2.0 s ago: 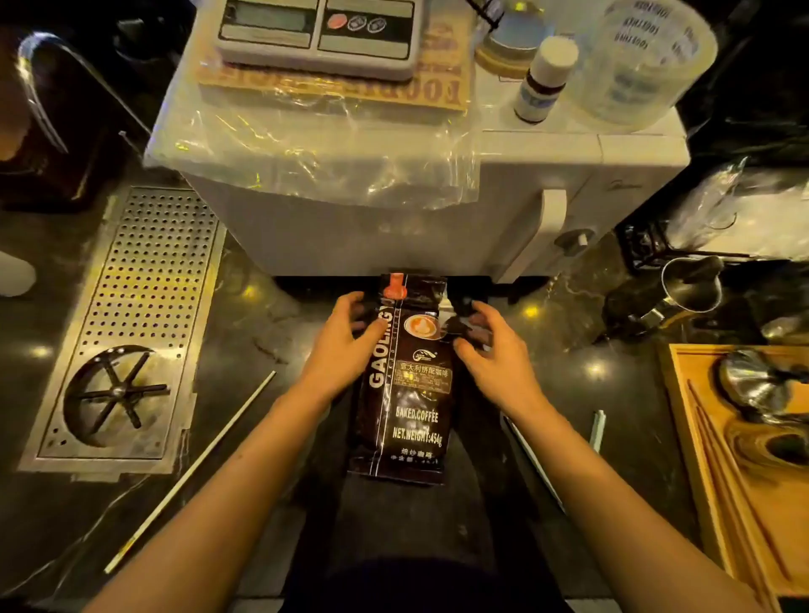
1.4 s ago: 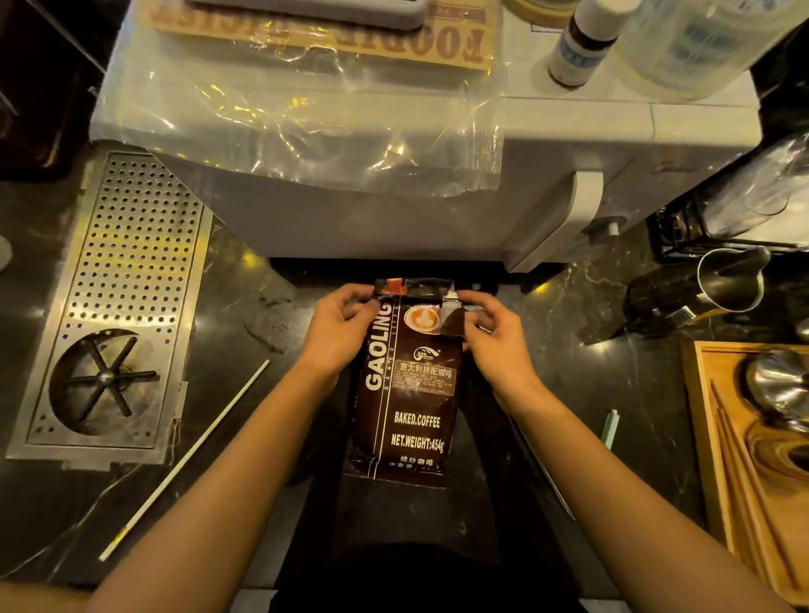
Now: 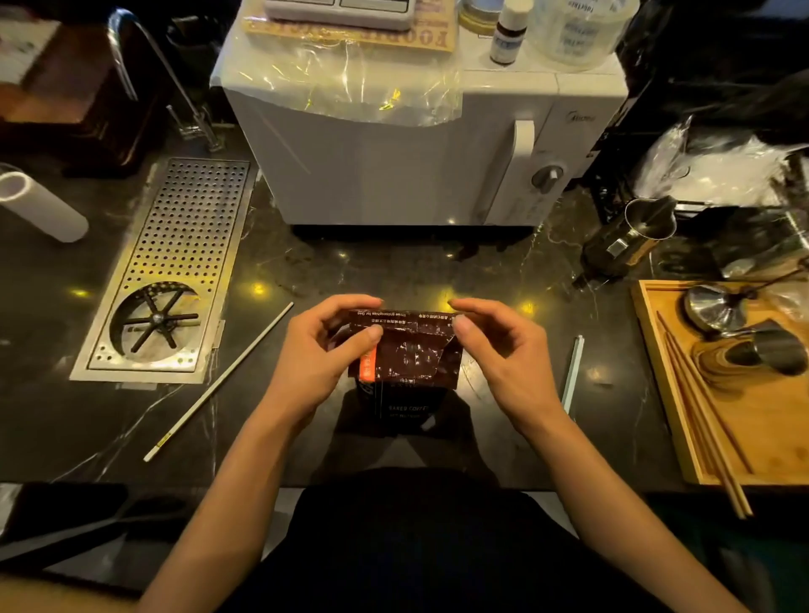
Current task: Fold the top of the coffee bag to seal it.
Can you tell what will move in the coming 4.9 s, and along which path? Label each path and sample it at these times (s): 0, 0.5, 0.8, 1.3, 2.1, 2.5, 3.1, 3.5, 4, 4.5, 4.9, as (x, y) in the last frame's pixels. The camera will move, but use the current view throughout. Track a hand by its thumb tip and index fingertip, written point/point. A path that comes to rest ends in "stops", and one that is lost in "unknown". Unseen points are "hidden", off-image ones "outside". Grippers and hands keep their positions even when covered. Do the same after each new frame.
left hand: (378, 334)/(380, 305) (403, 327)/(398, 309) (412, 319)/(412, 314) (410, 322)/(411, 317) (405, 326)/(399, 320) (402, 320)/(400, 318) (391, 313)/(401, 306) (380, 310)/(395, 306) (368, 308)/(385, 301) (382, 312)/(388, 301) (388, 315)/(392, 304)
right hand: (453, 323)/(449, 306) (442, 321)/(441, 320) (440, 322)/(439, 319) (429, 319)/(425, 318) (420, 320)/(418, 326) (419, 317)/(423, 318) (429, 314)/(431, 317) (440, 312)/(437, 313) (442, 307)/(445, 312) (413, 308)/(416, 313) (413, 312)/(416, 318)

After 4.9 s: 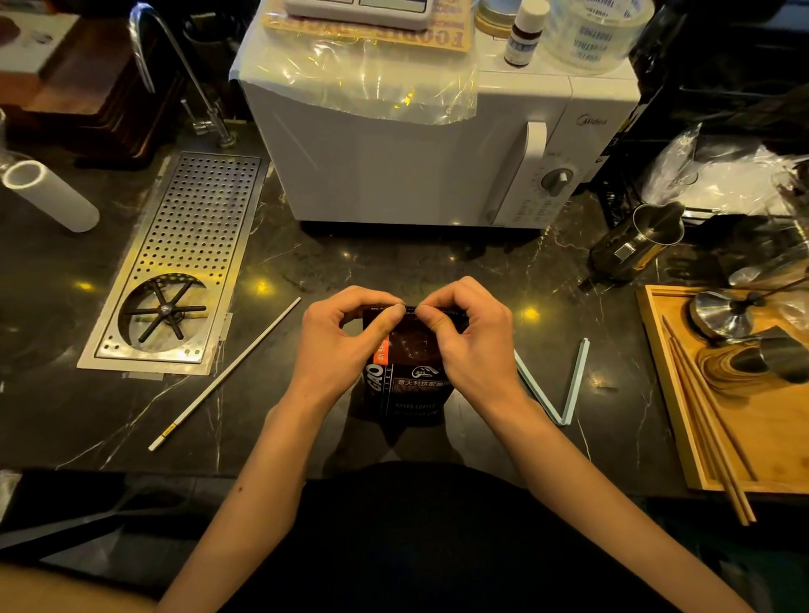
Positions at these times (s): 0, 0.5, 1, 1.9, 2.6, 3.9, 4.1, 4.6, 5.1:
right hand: (422, 308)/(425, 313) (425, 307)/(421, 311) (432, 306)/(431, 312) (441, 306)/(442, 308) (453, 309)/(452, 304) (454, 306)/(453, 298) (453, 305)/(452, 297) (501, 349)/(508, 319) (540, 402)/(558, 381)

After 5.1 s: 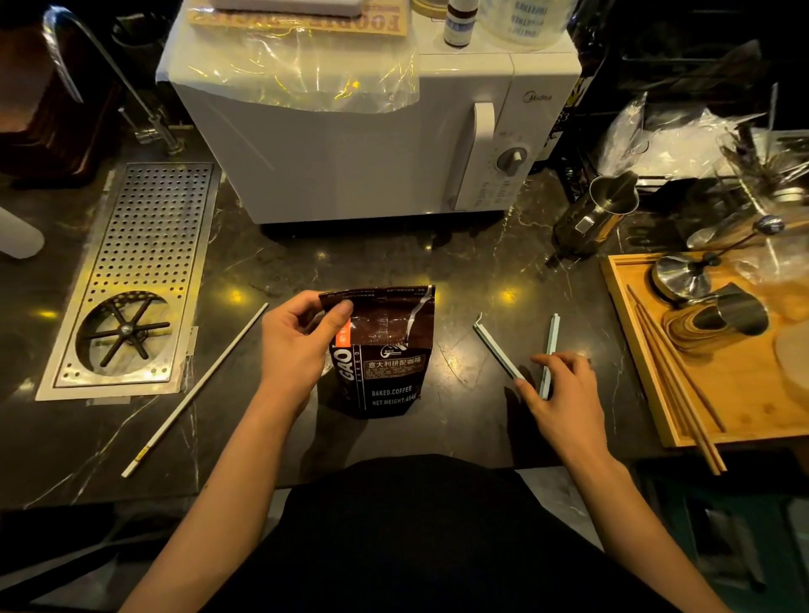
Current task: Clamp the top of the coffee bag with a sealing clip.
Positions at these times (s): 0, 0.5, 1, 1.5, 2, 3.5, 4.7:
light blue sealing clip: (526, 359) (528, 357) (492, 313) (388, 284) (349, 303) (313, 306) (309, 318)
left hand: (348, 306)/(351, 299) (348, 305)/(351, 298) (348, 305)/(350, 297) (348, 306)/(350, 298) (349, 304)/(352, 297) (354, 313)/(311, 277) (325, 321)/(318, 306)
right hand: (516, 381)/(531, 358) (523, 390)/(530, 382) (512, 351)/(513, 344) (456, 318)/(453, 310) (439, 308)/(435, 298) (408, 311)/(412, 286) (406, 312)/(408, 294)

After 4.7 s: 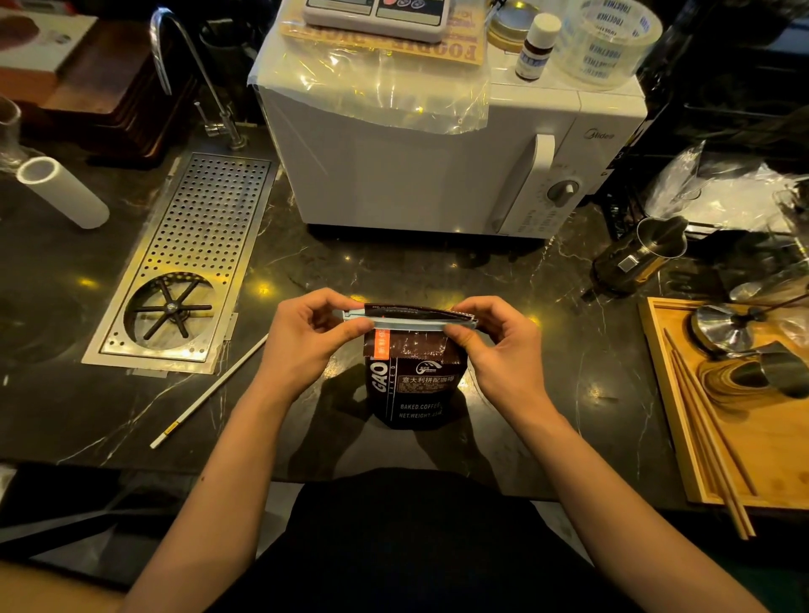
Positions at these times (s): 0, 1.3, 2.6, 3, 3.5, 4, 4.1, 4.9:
left hand: (367, 325)/(364, 309) (375, 324)/(358, 316) (388, 321)/(383, 317) (387, 318)/(384, 311) (366, 319)/(366, 304) (370, 321)/(364, 312) (371, 320)/(367, 309) (410, 308)/(405, 311)
right hand: (447, 326)/(454, 309) (405, 324)/(399, 303) (421, 321)/(419, 310) (438, 321)/(435, 304) (463, 317)/(453, 297) (462, 317)/(452, 297) (458, 317)/(452, 295) (426, 306)/(424, 308)

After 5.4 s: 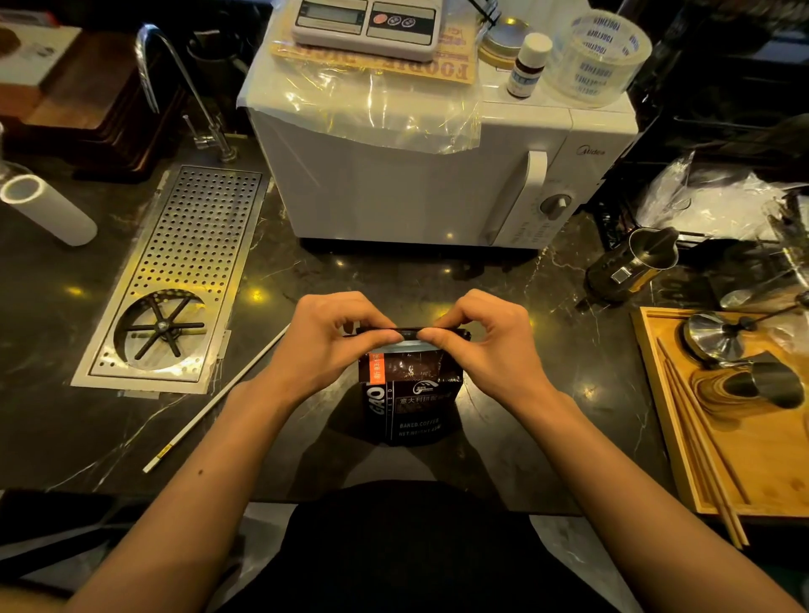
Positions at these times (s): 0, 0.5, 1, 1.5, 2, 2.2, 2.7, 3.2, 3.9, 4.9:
dark brown coffee bag: (411, 388) (410, 387) (410, 385) (409, 385) (409, 390) (409, 387) (407, 380) (404, 386) (405, 389) (453, 352)
light blue sealing clip: (404, 345) (402, 345) (402, 343) (399, 338) (405, 347) (403, 343) (401, 333) (400, 337) (401, 340) (452, 297)
left hand: (398, 336)/(394, 332) (382, 337)/(377, 333) (375, 334)/(373, 329) (383, 333)/(386, 320) (408, 331)/(406, 329) (397, 329)/(395, 326) (368, 317)/(380, 308) (379, 353)/(368, 313) (381, 361)/(381, 337) (438, 383)/(407, 308)
right hand: (424, 329)/(438, 332) (435, 328)/(437, 329) (446, 323)/(453, 325) (445, 322)/(438, 319) (422, 326)/(424, 328) (427, 325)/(429, 323) (446, 319)/(443, 319) (431, 355)/(440, 320) (427, 383)/(436, 339) (470, 375)/(497, 329)

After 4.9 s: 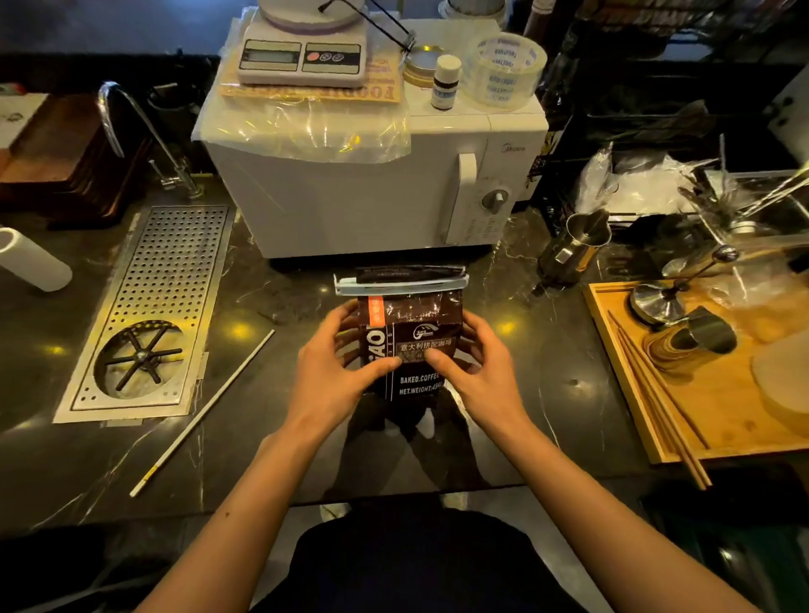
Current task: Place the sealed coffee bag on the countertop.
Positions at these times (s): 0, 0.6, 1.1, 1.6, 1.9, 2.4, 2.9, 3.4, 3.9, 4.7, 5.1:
dark brown coffee bag: (410, 335) (666, 350) outside hidden hidden hidden hidden hidden hidden hidden hidden
light blue sealing clip: (402, 286) (698, 282) outside hidden hidden hidden hidden hidden hidden hidden hidden
left hand: (398, 364)/(363, 301) (638, 382)/(616, 292) outside unknown
right hand: (427, 354)/(448, 310) (681, 387)/(755, 353) outside unknown

